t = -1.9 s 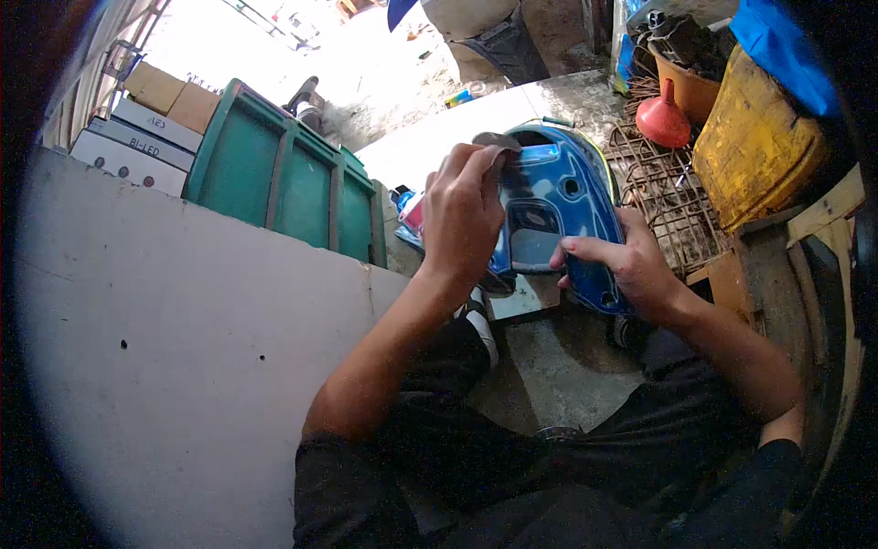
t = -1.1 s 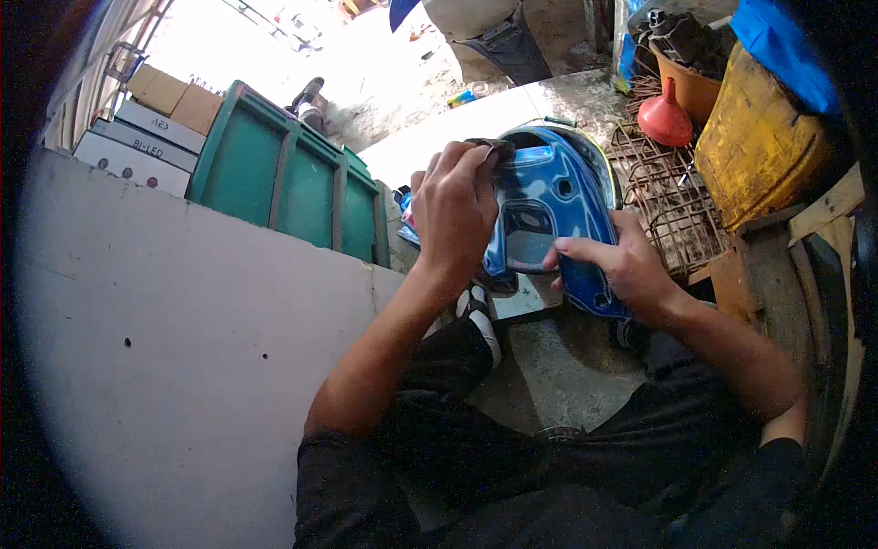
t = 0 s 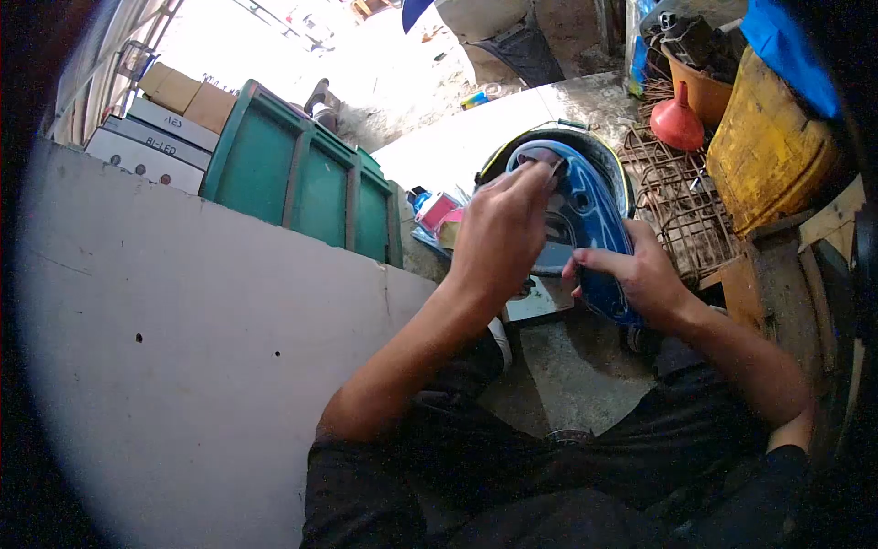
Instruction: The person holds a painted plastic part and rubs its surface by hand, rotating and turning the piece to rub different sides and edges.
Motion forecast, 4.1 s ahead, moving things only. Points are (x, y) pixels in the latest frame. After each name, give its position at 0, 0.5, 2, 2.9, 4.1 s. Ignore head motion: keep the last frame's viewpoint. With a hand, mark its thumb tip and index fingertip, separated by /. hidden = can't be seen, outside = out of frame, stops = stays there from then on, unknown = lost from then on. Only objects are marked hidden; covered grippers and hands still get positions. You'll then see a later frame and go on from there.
blue U-shaped plastic part: (573, 213) (574, 230) (571, 217) (584, 218) (586, 192)
folded piece of sandpaper: (540, 161) (528, 180) (537, 165) (553, 166) (551, 153)
left hand: (545, 191)/(546, 182) (544, 250)/(537, 197) (533, 160)/(545, 162) (563, 193)/(563, 169) (558, 203)/(548, 166)
right hand: (575, 252)/(569, 248) (569, 265)/(561, 263) (573, 254)/(565, 249) (576, 253)/(570, 249) (620, 164)/(584, 194)

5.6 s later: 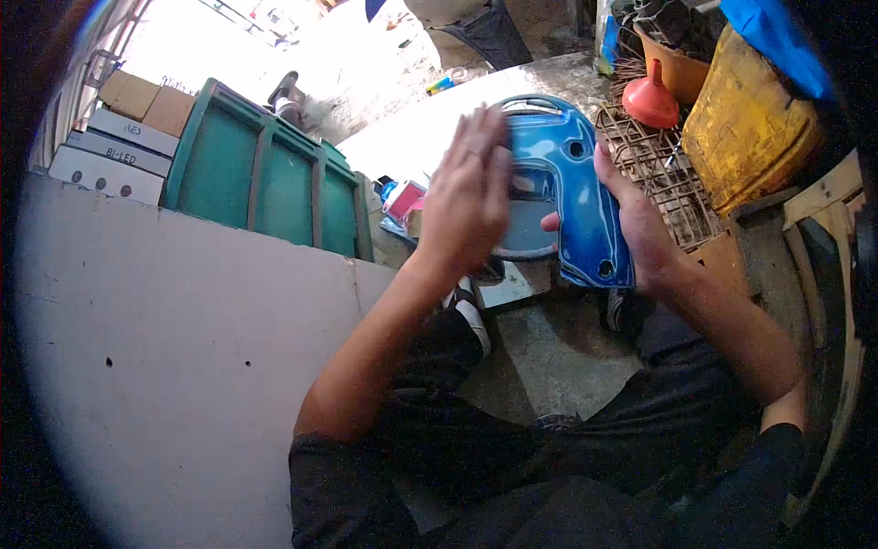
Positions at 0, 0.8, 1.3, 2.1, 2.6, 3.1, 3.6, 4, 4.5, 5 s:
blue U-shaped plastic part: (549, 165) (527, 155) (541, 150) (545, 155) (540, 169) (556, 176) (545, 182) (550, 186) (569, 184) (566, 186)
folded piece of sandpaper: (491, 124) (432, 111) (457, 125) (488, 129) (470, 140) (510, 152) (489, 137) (496, 140) (534, 148) (531, 147)
left hand: (519, 169)/(519, 117) (419, 117)/(439, 100) (455, 148)/(463, 136) (510, 165)/(500, 129) (504, 171)/(489, 146) (531, 188)/(514, 145) (523, 177)/(500, 133) (526, 177)/(503, 130) (550, 191)/(540, 138) (544, 202)/(541, 141)
right hand: (602, 141)/(550, 171) (577, 153)/(541, 168) (606, 134)/(567, 150) (594, 146)/(565, 147) (577, 158)/(552, 191) (589, 143)/(551, 173) (593, 140)/(543, 169) (584, 153)/(537, 190) (599, 146)/(540, 171) (594, 145)/(544, 171)

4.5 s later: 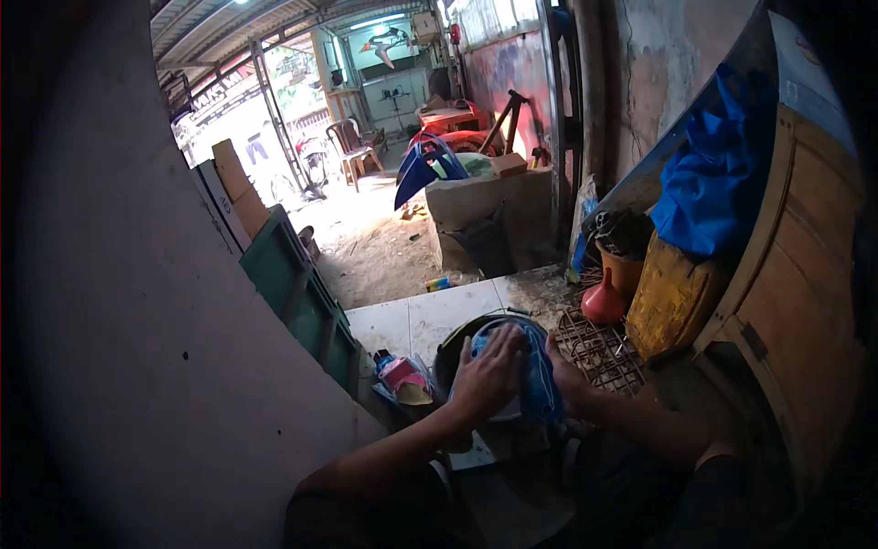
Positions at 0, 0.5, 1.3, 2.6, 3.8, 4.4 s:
blue U-shaped plastic part: (531, 360) (529, 361) (523, 349) (522, 351) (525, 370) (522, 376)
folded piece of sandpaper: (512, 336) (510, 336) (490, 340) (487, 347) (493, 328) (511, 333)
left hand: (519, 361)/(516, 331) (514, 370)/(516, 332) (503, 356)/(487, 331) (509, 349)/(483, 341) (511, 344)/(498, 320) (532, 364)/(520, 335)
right hand: (551, 335)/(513, 352) (548, 335)/(516, 353) (557, 327)/(528, 340) (540, 337)/(522, 359) (512, 396)/(515, 393) (516, 396)/(518, 391)

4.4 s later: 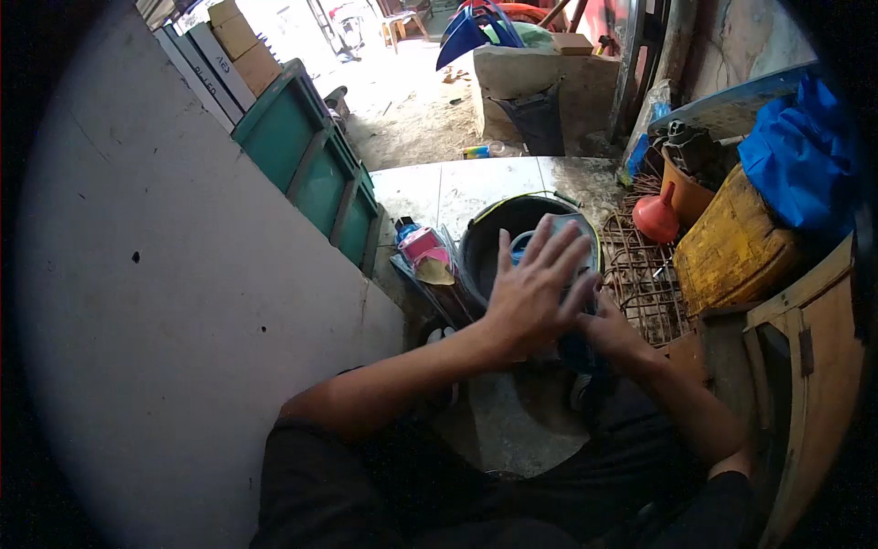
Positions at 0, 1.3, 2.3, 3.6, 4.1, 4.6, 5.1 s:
blue U-shaped plastic part: (568, 285) (541, 270) (554, 274) (557, 272) (535, 265) (560, 283) (563, 281)
folded piece of sandpaper: (571, 231) (506, 216) (587, 247) (537, 216) (599, 263) (565, 237) (554, 231)
left hand: (591, 279)/(579, 235) (524, 223)/(522, 217) (569, 286)/(595, 259) (551, 248)/(559, 216) (587, 303)/(610, 277) (566, 264)/(576, 241) (564, 255)/(573, 239)
right hand: (558, 310)/(558, 301) (562, 316)/(540, 298) (559, 316)/(551, 303) (554, 323)/(547, 310) (558, 324)/(554, 301) (556, 322)/(551, 304) (555, 326)/(552, 309)

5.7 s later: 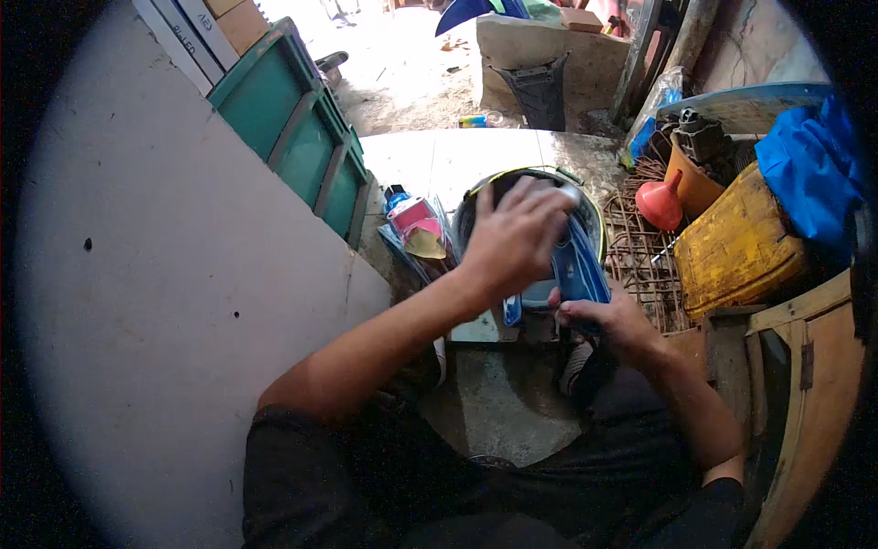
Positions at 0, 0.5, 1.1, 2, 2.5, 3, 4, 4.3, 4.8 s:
blue U-shaped plastic part: (568, 254) (575, 267) (561, 249) (569, 251) (569, 250) (579, 256) (579, 242) (581, 231) (577, 232)
folded piece of sandpaper: (560, 196) (592, 217) (538, 185) (598, 215) (540, 187) (595, 210) (555, 227) (558, 234) (545, 222)
left hand: (559, 230)/(568, 201) (581, 260)/(603, 226) (544, 216)/(554, 185) (581, 254)/(599, 222) (548, 219)/(551, 186) (584, 255)/(599, 219) (570, 275)/(568, 241) (581, 265)/(567, 238) (568, 236)/(558, 218)
right hand: (567, 305)/(559, 290) (566, 307)/(563, 288) (565, 305)/(556, 292) (576, 285)/(566, 283) (604, 251)/(563, 265) (610, 249)/(569, 262) (619, 238)/(571, 250) (619, 243)/(566, 264) (619, 245)/(569, 281)

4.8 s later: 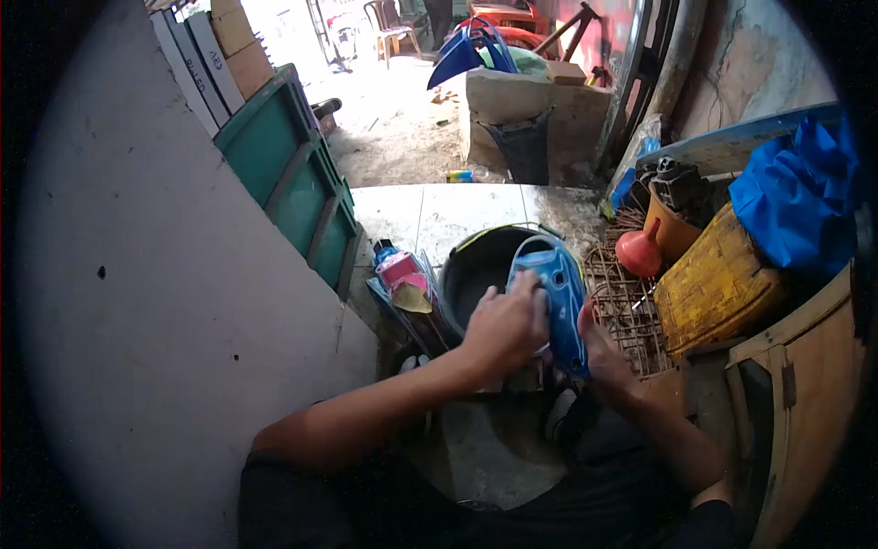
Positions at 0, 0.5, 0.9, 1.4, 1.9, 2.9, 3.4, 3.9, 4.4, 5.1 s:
blue U-shaped plastic part: (554, 290) (549, 294) (552, 291) (557, 288) (559, 287) (544, 309) (539, 306) (541, 289) (537, 301) (543, 298)
folded piece of sandpaper: (524, 281) (504, 269) (508, 268) (539, 281) (538, 280) (516, 283) (507, 280) (520, 288) stops
left hand: (546, 293)/(537, 277) (524, 282)/(518, 270) (527, 285)/(521, 282) (557, 306)/(543, 273) (580, 305)/(530, 269) (544, 269)/(541, 291) (541, 264)/(539, 286) (552, 275)/(555, 300) (544, 272)/(542, 284) (553, 276)/(548, 286)
right hand: (592, 299)/(547, 334) (576, 312)/(538, 342) (572, 316)/(543, 326) (593, 296)/(545, 318) (601, 300)/(543, 326) (545, 359)/(538, 325) (547, 363)/(536, 316) (552, 351)/(545, 305) (548, 357)/(541, 319) (552, 356)/(547, 309)

